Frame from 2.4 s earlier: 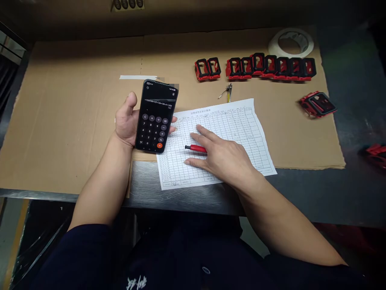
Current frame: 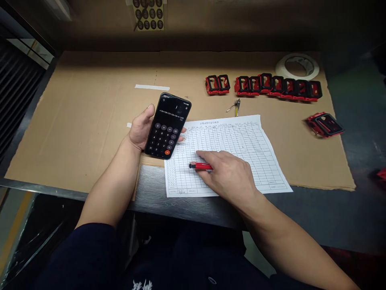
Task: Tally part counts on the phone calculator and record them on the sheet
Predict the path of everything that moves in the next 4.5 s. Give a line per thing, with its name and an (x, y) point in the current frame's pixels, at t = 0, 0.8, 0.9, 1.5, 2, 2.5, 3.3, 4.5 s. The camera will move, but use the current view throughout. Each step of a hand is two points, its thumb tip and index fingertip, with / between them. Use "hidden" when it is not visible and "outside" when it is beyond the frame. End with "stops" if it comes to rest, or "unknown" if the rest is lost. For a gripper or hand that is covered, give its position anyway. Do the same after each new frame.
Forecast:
black smartphone: (168, 126) (168, 127) (168, 127) (167, 126) (167, 126) (167, 126) (166, 126) (157, 126)
red and black pen: (205, 167) (205, 168) (205, 167) (206, 167) (267, 171) (224, 152) (220, 143) (189, 139)
left hand: (149, 100)/(181, 117) (150, 100)/(181, 117) (150, 100)/(182, 118) (151, 100)/(181, 117) (152, 101)/(182, 117) (151, 99)/(182, 118) (150, 99)/(181, 118) (149, 103)/(162, 111)
right hand: (202, 164)/(197, 152) (203, 166)/(198, 156) (203, 166)/(198, 156) (202, 163)/(199, 156) (278, 154)/(223, 154) (199, 143)/(198, 149) (192, 161)/(212, 133) (180, 150)/(189, 127)

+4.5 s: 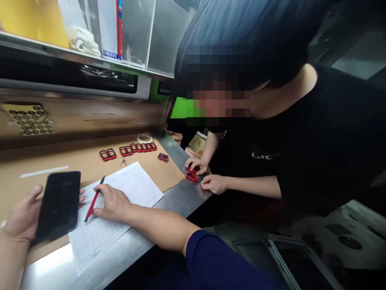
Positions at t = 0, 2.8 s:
black smartphone: (59, 205) outside
red and black pen: (95, 199) (78, 221)
white paper tally sheet: (113, 212) (121, 222)
left hand: (42, 185)/(65, 188) outside
right hand: (88, 213)/(92, 189) (66, 251)/(66, 216)

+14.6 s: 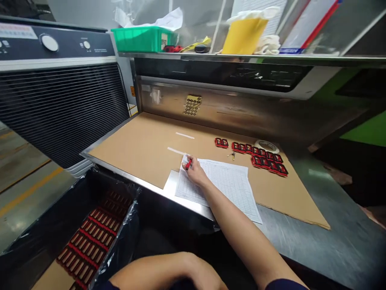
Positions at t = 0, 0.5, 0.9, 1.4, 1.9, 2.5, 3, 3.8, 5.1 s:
red and black pen: (189, 164) (187, 165) (195, 171) (192, 177) (227, 170) (226, 172) (230, 173) (230, 162) (226, 164)
white paper tally sheet: (218, 186) (220, 185) (221, 187) (221, 187) (225, 180) stops
right hand: (183, 163)/(186, 157) (179, 170)/(186, 155) (185, 181)/(194, 160) (180, 195)/(190, 167) (220, 161)/(220, 167) (213, 164)/(213, 167) (214, 166)/(216, 171) (228, 166)/(234, 153) (223, 171)/(221, 160)

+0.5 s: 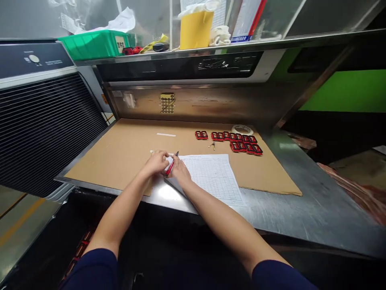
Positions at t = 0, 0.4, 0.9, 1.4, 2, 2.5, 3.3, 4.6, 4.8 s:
red and black pen: (171, 165) (180, 169) (178, 176) (207, 163) (207, 165) (209, 165) (207, 155) stops
white paper tally sheet: (204, 179) (206, 179) (205, 181) (208, 172) stops
left hand: (170, 161)/(170, 157) (176, 169)/(174, 160) (176, 176)/(179, 163) (188, 183)/(185, 160) (191, 177)/(186, 161) stops
right hand: (164, 173)/(169, 156) (171, 182)/(177, 159) (168, 198)/(174, 167) (198, 155)/(200, 161) (193, 160)/(195, 163) (195, 161)/(198, 165) (206, 160)/(209, 146) (203, 164)/(199, 155) (198, 169)/(202, 154)

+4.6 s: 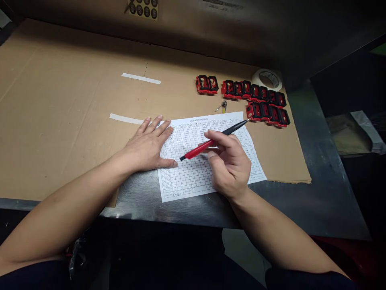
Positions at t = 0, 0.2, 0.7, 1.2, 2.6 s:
red and black pen: (213, 140) (219, 143) (219, 148) (211, 148) (191, 160)
right hand: (207, 151)/(205, 136) (198, 162)/(215, 136) (187, 172)/(213, 138) (184, 172)/(203, 138) (172, 189)/(182, 151)

